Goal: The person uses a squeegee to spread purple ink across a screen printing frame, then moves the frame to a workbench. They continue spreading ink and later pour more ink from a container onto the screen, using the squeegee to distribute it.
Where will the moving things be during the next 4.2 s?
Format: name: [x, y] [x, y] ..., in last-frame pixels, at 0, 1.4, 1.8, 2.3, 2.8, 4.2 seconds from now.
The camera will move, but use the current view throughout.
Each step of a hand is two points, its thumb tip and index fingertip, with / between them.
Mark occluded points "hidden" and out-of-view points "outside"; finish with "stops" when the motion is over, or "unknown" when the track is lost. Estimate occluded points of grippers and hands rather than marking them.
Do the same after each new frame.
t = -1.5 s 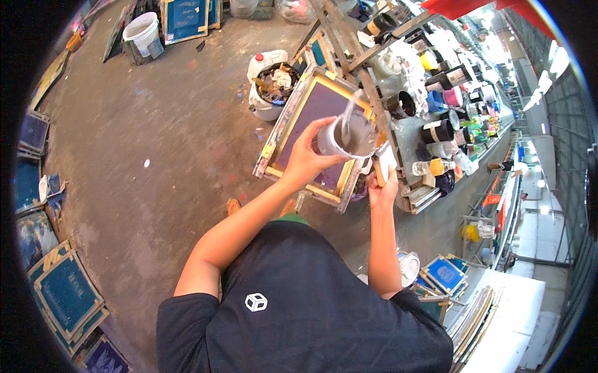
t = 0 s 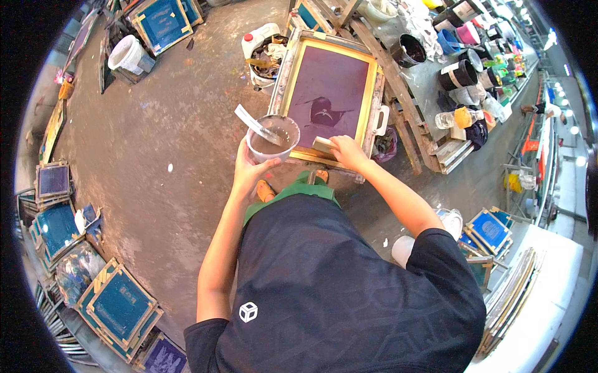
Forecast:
clear plastic cup of brown ink: [272, 139] [346, 81] [331, 72] [314, 63] [331, 86] [304, 71]
wooden squeegee with amber blade: [325, 146] [406, 86] [406, 82] [405, 89] [400, 84] [381, 107]
left hand: [280, 160]/[256, 128] [359, 102]/[333, 63] [348, 91]/[316, 51] [334, 91]/[292, 48] [341, 117]/[313, 70] [322, 95]/[282, 53]
right hand: [333, 151]/[330, 141] [410, 111]/[422, 96] [409, 105]/[422, 90] [418, 109]/[421, 93] [413, 103]/[422, 83] [389, 120]/[394, 106]

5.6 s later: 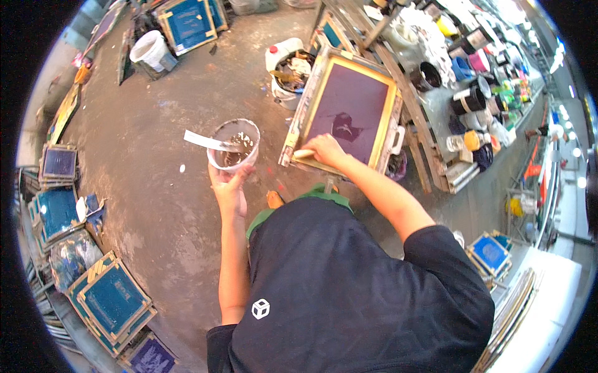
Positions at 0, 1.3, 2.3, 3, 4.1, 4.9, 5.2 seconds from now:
clear plastic cup of brown ink: [234, 146] [283, 145] [323, 95] [250, 145] [248, 150] [338, 141] [365, 131]
wooden squeegee with amber blade: [306, 154] [363, 158] [371, 117] [308, 141] [370, 169] [381, 127] [409, 162]
left hand: [248, 166]/[215, 145] [286, 169]/[266, 136] [339, 111]/[314, 81] [259, 162]/[233, 138] [257, 171]/[229, 147] [337, 156]/[320, 128] [364, 151]/[351, 119]
right hand: [313, 152]/[304, 152] [362, 160]/[360, 153] [392, 128]/[388, 110] [319, 144]/[313, 137] [375, 167]/[370, 165] [385, 151]/[389, 133] [407, 188]/[403, 168]

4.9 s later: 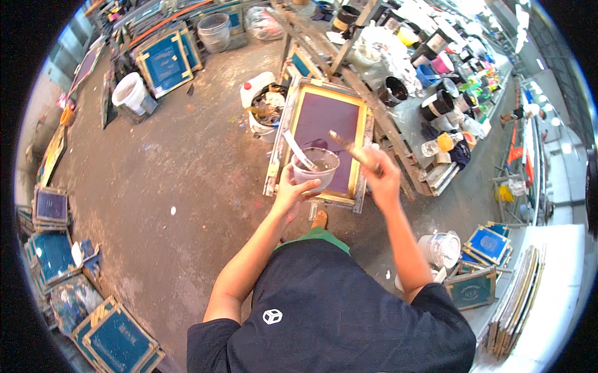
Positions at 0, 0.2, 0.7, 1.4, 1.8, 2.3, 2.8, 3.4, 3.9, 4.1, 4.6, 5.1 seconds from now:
clear plastic cup of brown ink: [315, 169] [337, 155] [375, 147] [409, 126] [415, 117] stops
wooden squeegee with amber blade: [350, 149] [380, 176] [433, 184] [446, 178] stops
black ink container: [392, 91] [392, 91] [392, 91] [392, 91] [392, 91] [386, 89] [385, 158] [360, 171] [374, 181] [388, 183] [402, 176] [394, 168]
white stirring stick: hidden hidden hidden [371, 91] [371, 91] [365, 93] [368, 117] [373, 165] [381, 173] [398, 185] [396, 159] [389, 151]
clear plastic bottle with yellow label: [441, 145] [441, 145] [441, 145] [441, 145] [441, 145] [441, 145] [441, 145] [441, 145] [441, 145] [441, 145] [433, 143] [425, 167]
left hand: [316, 182]/[298, 158] [341, 173]/[324, 145] [370, 168]/[352, 139] [402, 138]/[386, 117] [385, 140]/[377, 123] [376, 105]/[356, 90] [357, 183]/[346, 159] [345, 197]/[332, 162] [358, 204]/[347, 170] [370, 206]/[361, 174] [380, 197]/[369, 171] [376, 190]/[358, 159]
right hand: [361, 169]/[362, 152] [386, 199]/[379, 182] [424, 199]/[428, 189] [439, 187]/[434, 186] [406, 235]/[401, 236] [412, 228]/[408, 222] [368, 171]/[361, 164] [377, 181]/[369, 174] [387, 178]/[382, 173] [397, 180]/[390, 175] [424, 142]/[438, 140] [429, 181]/[427, 157]

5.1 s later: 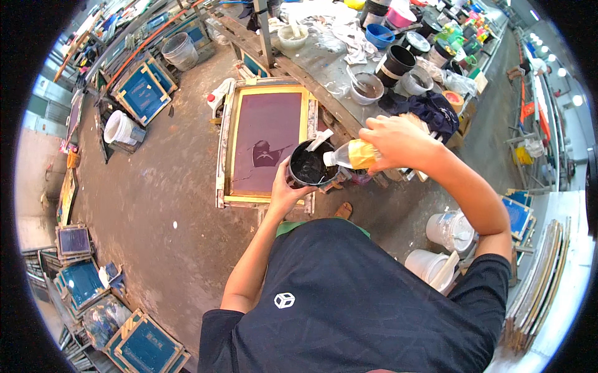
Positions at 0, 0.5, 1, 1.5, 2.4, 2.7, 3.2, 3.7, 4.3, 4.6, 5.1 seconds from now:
black ink container: [312, 165] [322, 166] [328, 166] [332, 152] [319, 167] [316, 169] [310, 170] [309, 172] [304, 169] stops
white stirring stick: [320, 141] [330, 141] [338, 142] [338, 127] [322, 148] [323, 152] [330, 169] [315, 174] [329, 160] [325, 151] [319, 171]
clear plastic bottle with yellow label: [359, 155] [359, 157] [369, 156] [381, 130] [397, 103] stops
left hand: [317, 188]/[294, 156] [324, 190]/[303, 155] [328, 189]/[309, 153] [332, 178]/[314, 147] [318, 192]/[299, 156] [315, 195]/[295, 157] [313, 196]/[293, 160] [310, 197]/[294, 164] [306, 193]/[290, 162] stops
right hand: [375, 170]/[369, 138] [382, 164]/[385, 146] [389, 165]/[393, 148] [386, 150]/[387, 128] [326, 148]/[322, 143] [334, 161]/[327, 154] [339, 168]/[334, 163] [330, 174]/[324, 170] [333, 162]/[330, 156] [335, 157]/[332, 152] [330, 173]/[325, 168]

